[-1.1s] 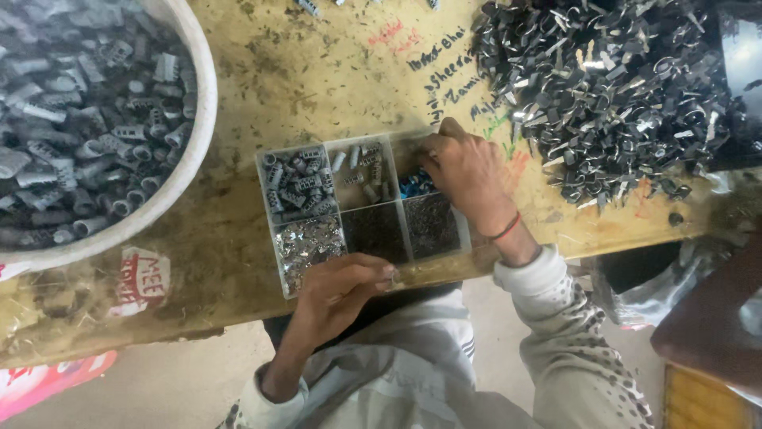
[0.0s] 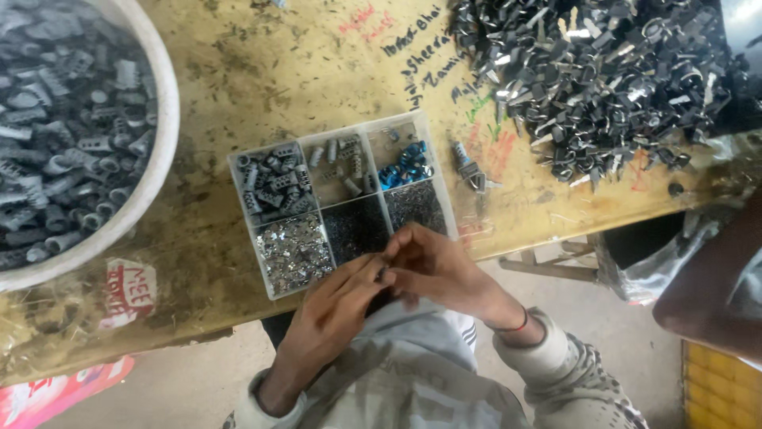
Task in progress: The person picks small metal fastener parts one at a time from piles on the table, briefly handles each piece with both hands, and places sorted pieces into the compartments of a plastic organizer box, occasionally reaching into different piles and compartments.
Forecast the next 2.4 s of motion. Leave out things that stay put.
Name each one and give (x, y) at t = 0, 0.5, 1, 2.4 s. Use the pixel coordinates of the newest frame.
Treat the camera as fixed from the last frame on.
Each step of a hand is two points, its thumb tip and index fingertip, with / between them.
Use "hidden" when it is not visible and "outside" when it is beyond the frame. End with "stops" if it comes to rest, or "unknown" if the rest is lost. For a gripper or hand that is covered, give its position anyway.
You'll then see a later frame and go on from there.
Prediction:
gray lock cylinder with keys: (469, 168) (469, 168) (466, 170) (379, 260)
left hand: (375, 291)/(377, 274) (372, 286)/(367, 267) (368, 282)/(367, 258) (339, 305)/(345, 287)
right hand: (394, 277)/(394, 260) (490, 195)/(489, 175) (467, 217)/(480, 185) (382, 299)/(407, 286)

